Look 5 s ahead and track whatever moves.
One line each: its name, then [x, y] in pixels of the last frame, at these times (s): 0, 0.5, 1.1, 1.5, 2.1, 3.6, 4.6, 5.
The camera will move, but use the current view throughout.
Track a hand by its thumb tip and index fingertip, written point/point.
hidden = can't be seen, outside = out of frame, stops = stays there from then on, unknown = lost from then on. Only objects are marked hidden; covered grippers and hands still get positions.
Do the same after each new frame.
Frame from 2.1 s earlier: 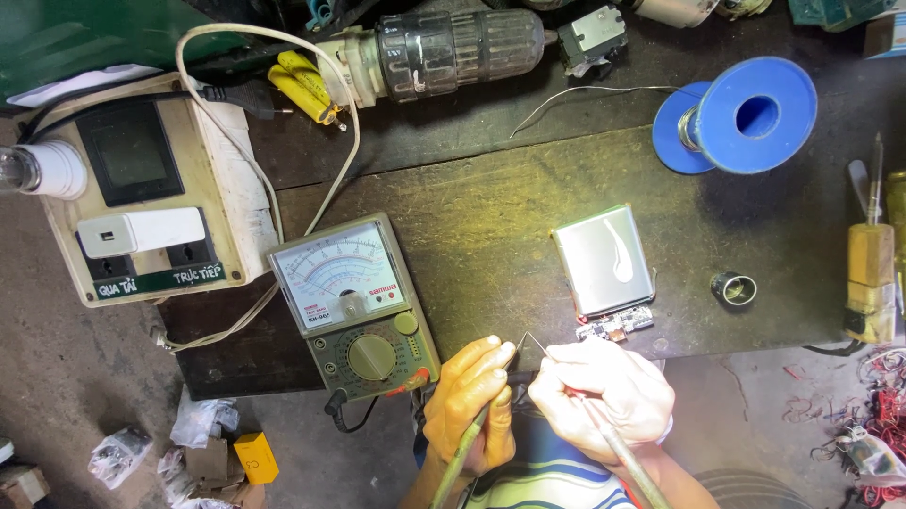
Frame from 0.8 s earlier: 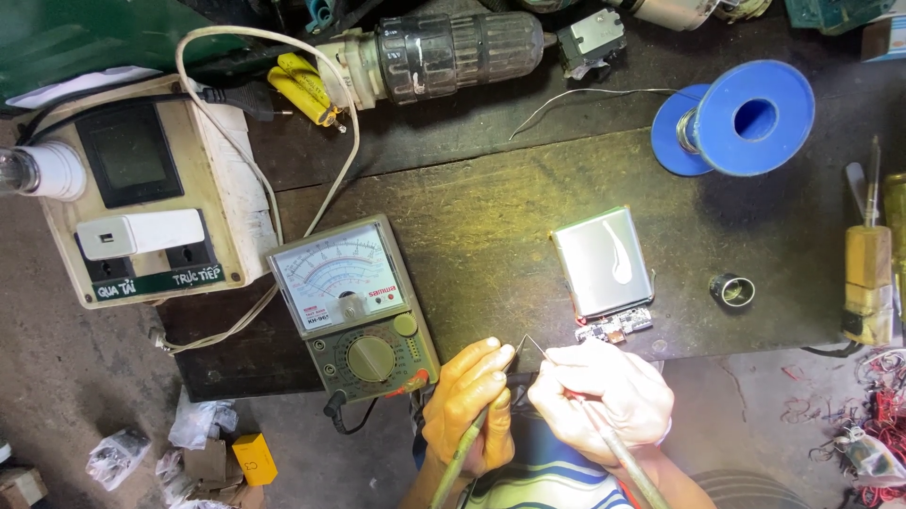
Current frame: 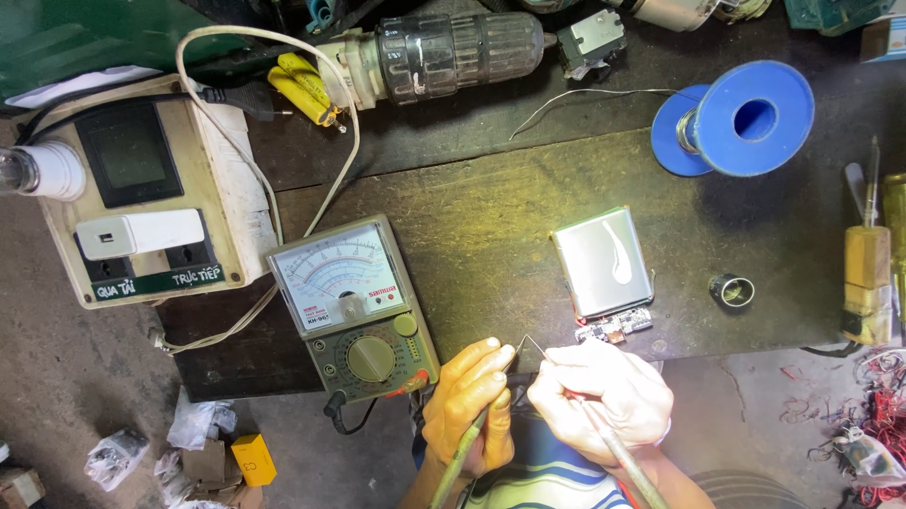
black multimeter test probe: [470, 437] [468, 448] [320, 470] [318, 437] [323, 445] [465, 486] stops
red multimeter test probe: [606, 430] [608, 440] [614, 459] [621, 429] [646, 396] [614, 445] [622, 485] [621, 483]
analog multimeter's rotary selector knob: [371, 358] [371, 358] [371, 369] [369, 366] [358, 373] [368, 378] stops
left hand: [500, 396]/[499, 379] [498, 404]/[499, 384] [353, 396]/[332, 417] [359, 397]/[326, 410] [349, 393]/[314, 409] [501, 430]/[504, 406] [506, 422]/[508, 402] [505, 418]/[507, 401]
right hand: [552, 357]/[550, 376] [562, 358]/[547, 381] [546, 385]/[556, 395] [562, 397]/[569, 412] [597, 356]/[604, 360] [565, 367]/[581, 371] [556, 386]/[570, 441] [555, 385]/[569, 438]

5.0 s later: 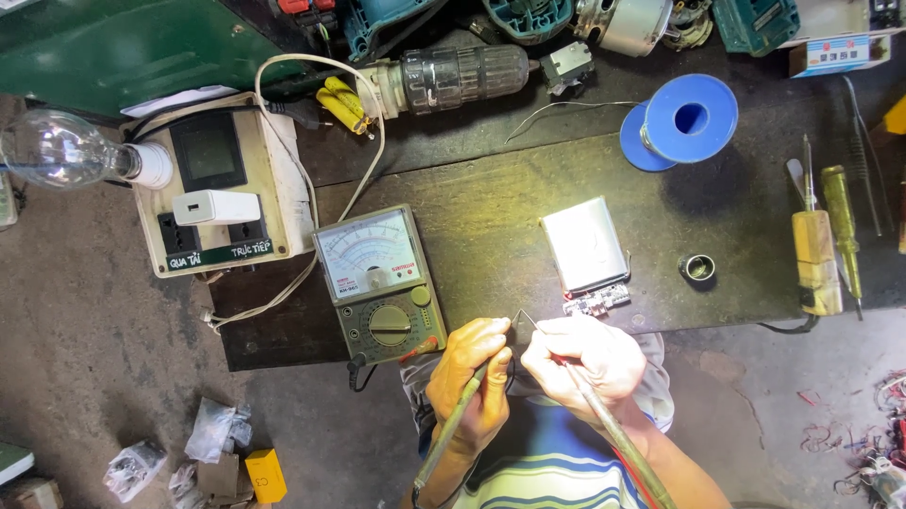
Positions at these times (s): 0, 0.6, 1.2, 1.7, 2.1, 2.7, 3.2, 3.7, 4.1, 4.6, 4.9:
black multimeter test probe: [462, 407] [460, 407] [458, 406] [458, 406] [457, 411] [455, 411] [440, 410] [457, 429] [447, 429] stops
left hand: [500, 353]/[503, 341] [500, 353]/[503, 341] [499, 355]/[502, 343] [499, 354]/[502, 341] [496, 357]/[501, 344] [495, 361]/[498, 348] [475, 367]/[470, 350] [483, 390]/[482, 373] [480, 384]/[480, 369] stops
right hand: [544, 330]/[554, 371] [545, 327]/[550, 369] [546, 328]/[553, 368] [546, 327]/[553, 367] [537, 329]/[556, 371] [533, 329]/[556, 372] [536, 331]/[559, 370] [532, 339]/[553, 380] [514, 346]/[531, 382] stops

